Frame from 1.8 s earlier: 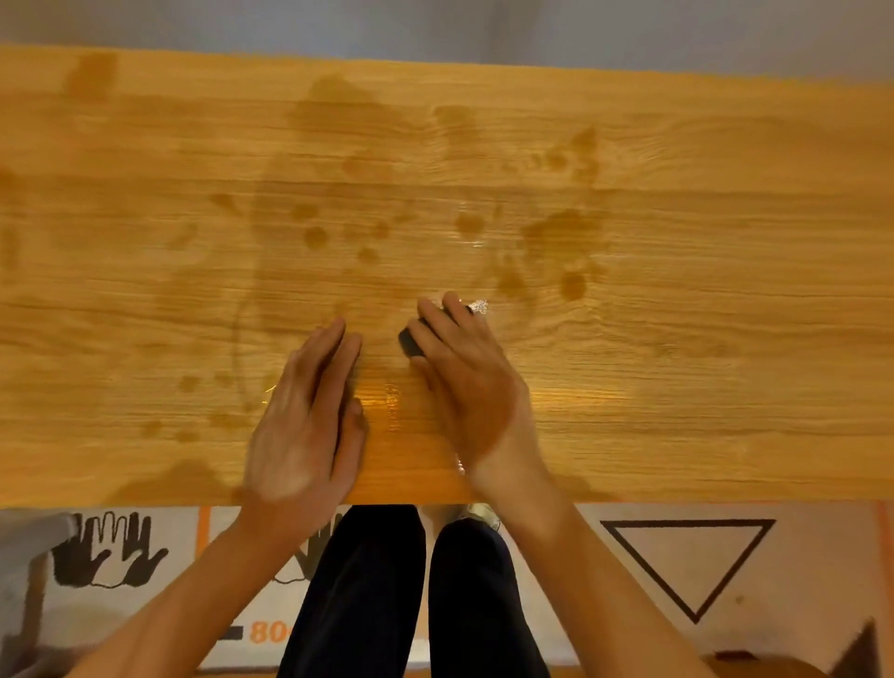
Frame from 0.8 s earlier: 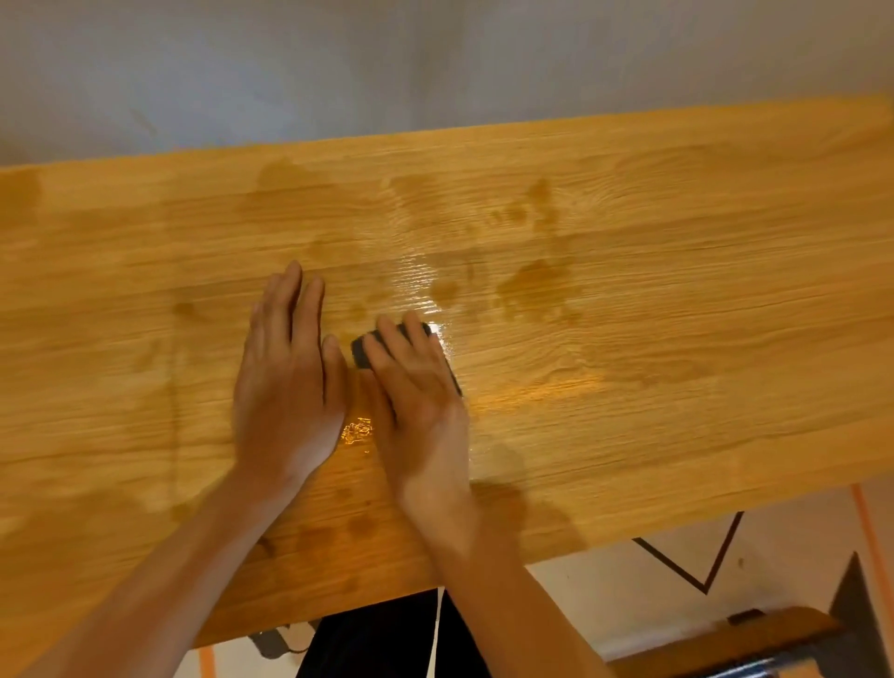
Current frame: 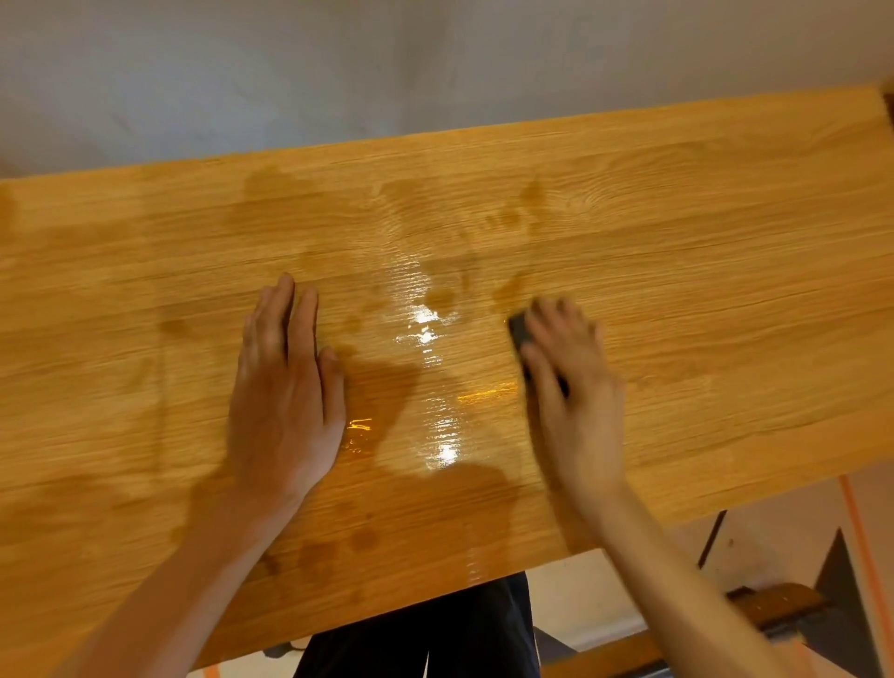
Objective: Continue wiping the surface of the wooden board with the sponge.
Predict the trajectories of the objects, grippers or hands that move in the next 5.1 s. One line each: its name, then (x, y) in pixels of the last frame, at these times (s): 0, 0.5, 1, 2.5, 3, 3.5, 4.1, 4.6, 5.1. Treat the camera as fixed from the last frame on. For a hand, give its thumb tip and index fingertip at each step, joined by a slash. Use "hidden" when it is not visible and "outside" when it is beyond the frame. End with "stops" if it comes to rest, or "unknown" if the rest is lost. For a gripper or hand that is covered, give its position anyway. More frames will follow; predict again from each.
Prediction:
dark grey sponge: (542, 347) (515, 343) (460, 367) (437, 249) (563, 225) (540, 222) (488, 125) (427, 135) (366, 158)
left hand: (318, 344)/(297, 292) (318, 343)/(296, 290) (323, 343)/(301, 288) (320, 345)/(301, 293) (308, 232)/(280, 185) (306, 233)/(282, 187) stops
right hand: (530, 348)/(528, 310) (500, 348)/(497, 314) (460, 374)/(440, 336) (440, 281)/(414, 244) (557, 238)/(538, 203) (533, 233)/(523, 188) (477, 130)/(471, 88) (417, 140)/(412, 95) (348, 170)/(343, 125)

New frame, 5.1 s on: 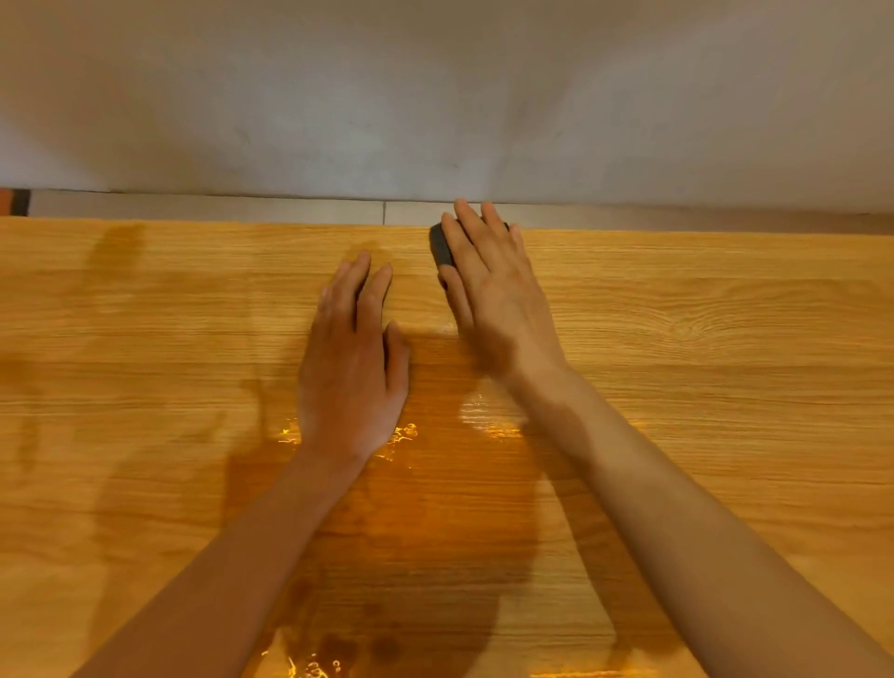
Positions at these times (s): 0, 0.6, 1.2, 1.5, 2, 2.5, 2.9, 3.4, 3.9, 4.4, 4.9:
dark grey sponge: (468, 250) (522, 218) (476, 214) (562, 221) (488, 217) (264, 218) (485, 238) (444, 243) (377, 258) (298, 275) (251, 305)
left hand: (389, 318)/(377, 268) (390, 322)/(379, 268) (389, 319)/(378, 268) (394, 322)/(373, 266) (185, 320)/(153, 269) (184, 321)/(155, 269) (185, 319)/(157, 265) (184, 319)/(153, 264) (184, 317)/(154, 263) (185, 315)/(153, 263) (175, 316)/(157, 262)
right hand: (449, 261)/(452, 214) (512, 196)/(515, 198) (452, 197)/(464, 215) (552, 196)/(555, 217) (469, 190)/(490, 229) (227, 204)/(259, 223) (470, 245)/(483, 213) (423, 254)/(440, 215) (358, 265)/(367, 225) (280, 285)/(288, 242) (237, 315)/(234, 273)

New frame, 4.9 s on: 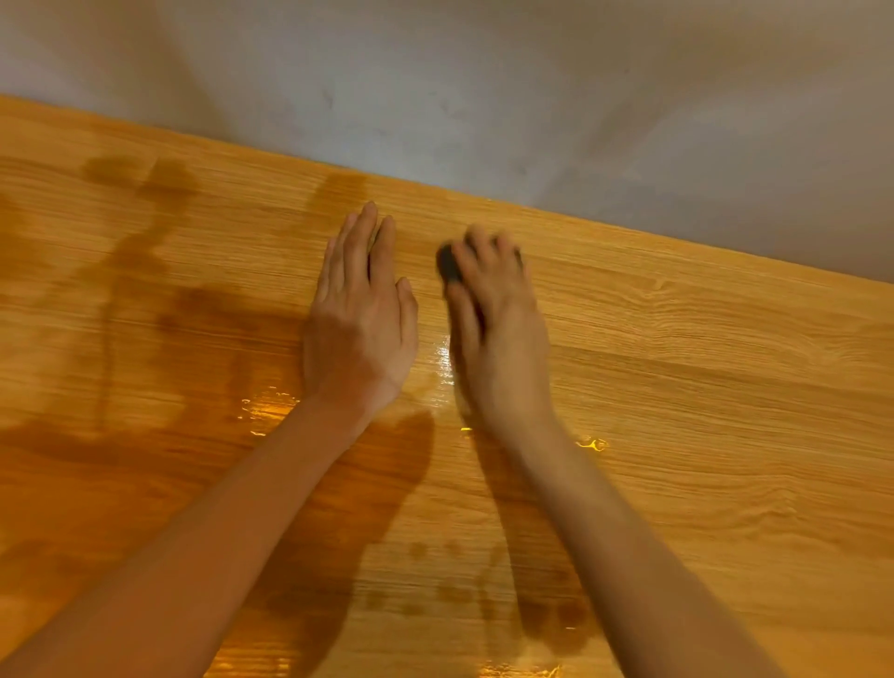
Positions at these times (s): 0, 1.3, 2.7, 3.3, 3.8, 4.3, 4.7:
dark grey sponge: (472, 274) (438, 378) (669, 439) (555, 484) (490, 521) (450, 545) (437, 476)
left hand: (396, 273)/(378, 217) (362, 414)/(331, 345) (360, 410)/(331, 345) (363, 413)/(331, 350) (363, 415)/(333, 350) (310, 522)/(282, 450) (299, 539)/(270, 464)
right hand: (461, 281)/(459, 240) (418, 393)/(411, 368) (659, 446)/(659, 403) (540, 492)/(531, 459) (475, 536)/(462, 500) (432, 558)/(426, 512) (421, 485)/(417, 453)

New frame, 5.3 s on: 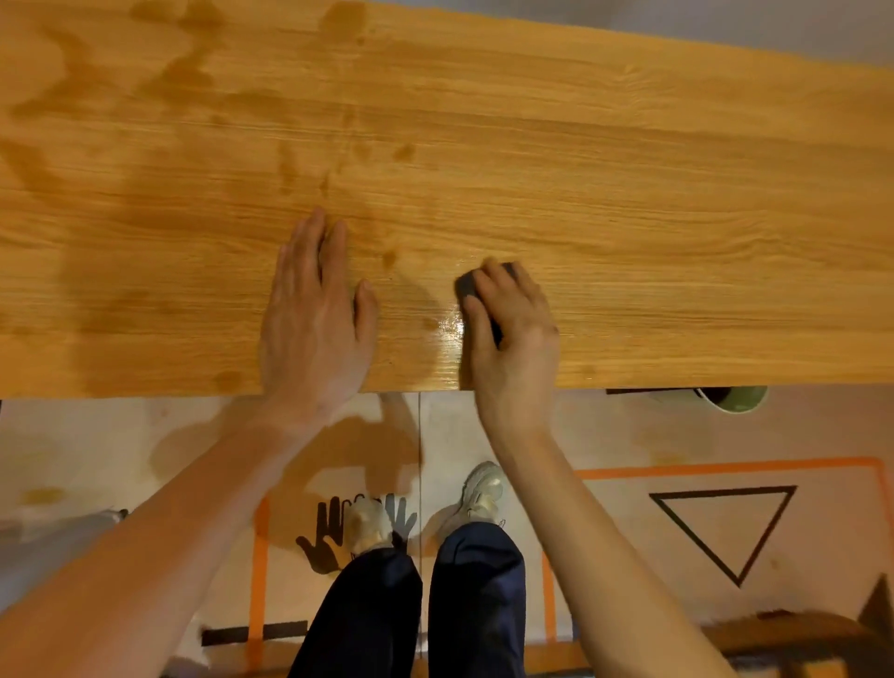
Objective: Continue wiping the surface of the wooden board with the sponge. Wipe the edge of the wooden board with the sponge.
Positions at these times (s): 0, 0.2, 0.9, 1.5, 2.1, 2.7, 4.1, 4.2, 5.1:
dark grey sponge: (489, 298) (480, 315) (624, 353) (624, 348) (571, 366) (474, 367) (240, 373) (348, 370) (383, 264)
left hand: (358, 274)/(323, 219) (361, 281)/(327, 224) (356, 275)/(329, 218) (356, 274)/(329, 222) (355, 273)/(336, 223) (350, 272)/(328, 221) (149, 262)/(148, 213) stops
right hand: (476, 298)/(480, 270) (472, 333)/(469, 298) (621, 360)/(616, 328) (637, 344)/(627, 297) (565, 385)/(562, 349) (487, 390)/(464, 353) (258, 401)/(227, 367) (363, 404)/(339, 362) (360, 273)/(372, 233)

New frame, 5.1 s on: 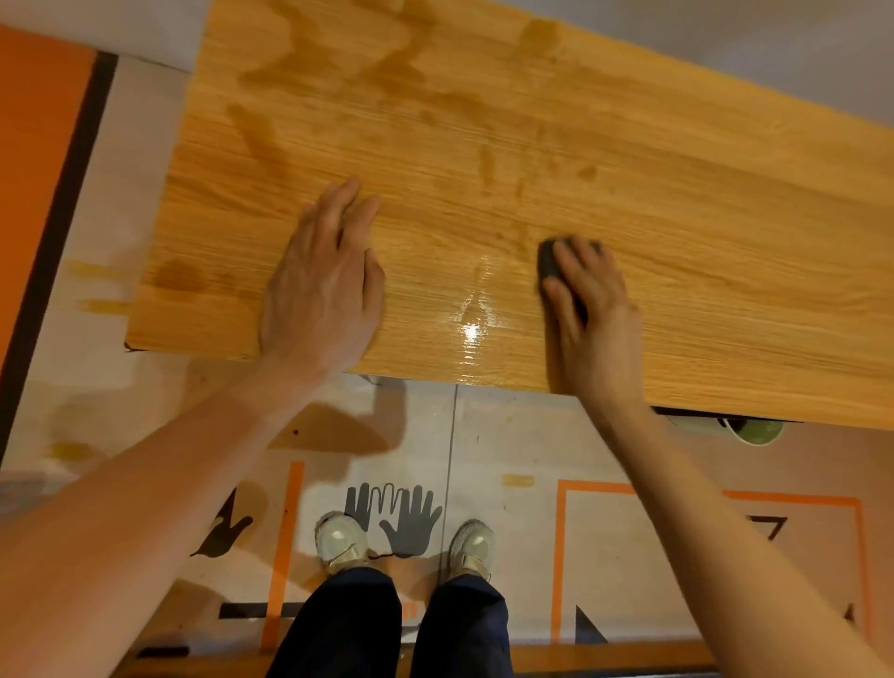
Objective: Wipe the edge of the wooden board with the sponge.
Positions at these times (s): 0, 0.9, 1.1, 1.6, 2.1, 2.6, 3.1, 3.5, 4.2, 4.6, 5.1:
dark grey sponge: (570, 274) (467, 252) (489, 233) (471, 210) (465, 185) (450, 171) (611, 135) (564, 155) (490, 137) (500, 102) (483, 75)
left hand: (367, 247)/(360, 198) (371, 242)/(363, 191) (374, 251)/(368, 196) (382, 259)/(377, 196) (382, 256)/(371, 199) (382, 253)/(371, 199) (374, 106)/(367, 62) (373, 103)/(369, 59) (372, 112)/(369, 59) (372, 112)/(371, 58) (375, 115)/(370, 69)
right hand: (551, 280)/(558, 243) (445, 264)/(437, 231) (476, 254)/(469, 216) (459, 237)/(446, 200) (454, 215)/(447, 171) (433, 203)/(426, 152) (598, 139)/(598, 112) (550, 172)/(545, 134) (470, 151)/(473, 113) (487, 113)/(488, 87) (466, 87)/(462, 57)

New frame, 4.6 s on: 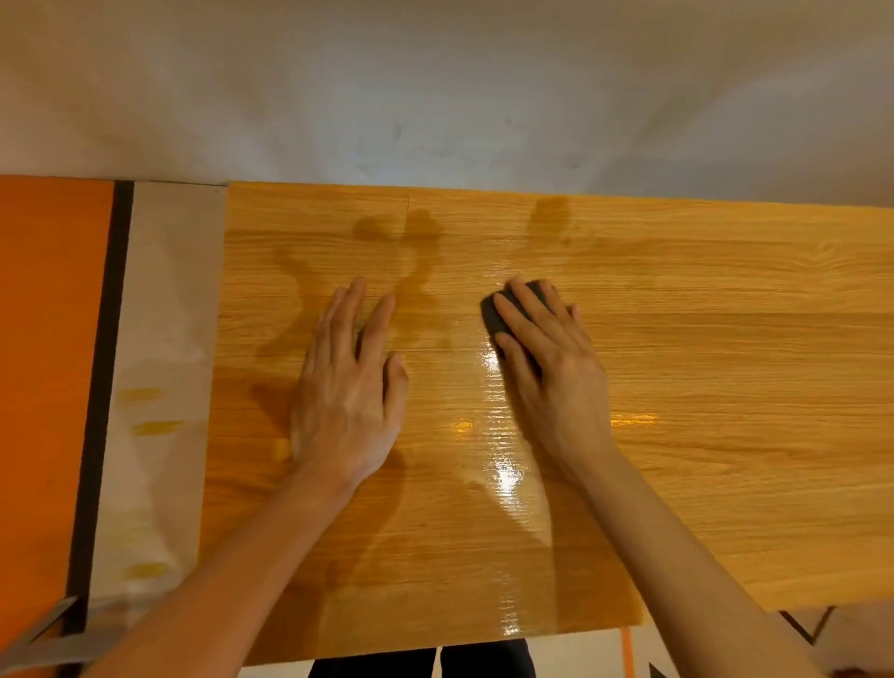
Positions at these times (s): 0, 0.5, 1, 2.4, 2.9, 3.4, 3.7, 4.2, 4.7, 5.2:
dark grey sponge: (518, 315) (497, 293) (637, 292) (546, 254) (497, 203) (517, 188) (526, 180) (384, 187) (336, 179) (493, 185)
left hand: (390, 350)/(380, 292) (393, 353)/(381, 298) (400, 354)/(380, 296) (395, 349)/(379, 295) (396, 353)/(379, 296) (397, 351)/(376, 295) (399, 352)/(377, 298) (344, 353)/(319, 295) (300, 367)/(271, 309) (304, 367)/(275, 310)
right hand: (507, 333)/(503, 295) (482, 312)/(472, 274) (630, 312)/(614, 274) (532, 271)/(514, 237) (485, 218)/(475, 183) (509, 176)/(512, 178) (520, 173)/(520, 179) (373, 174)/(367, 165) (325, 152)/(341, 180) (480, 167)/(477, 184)

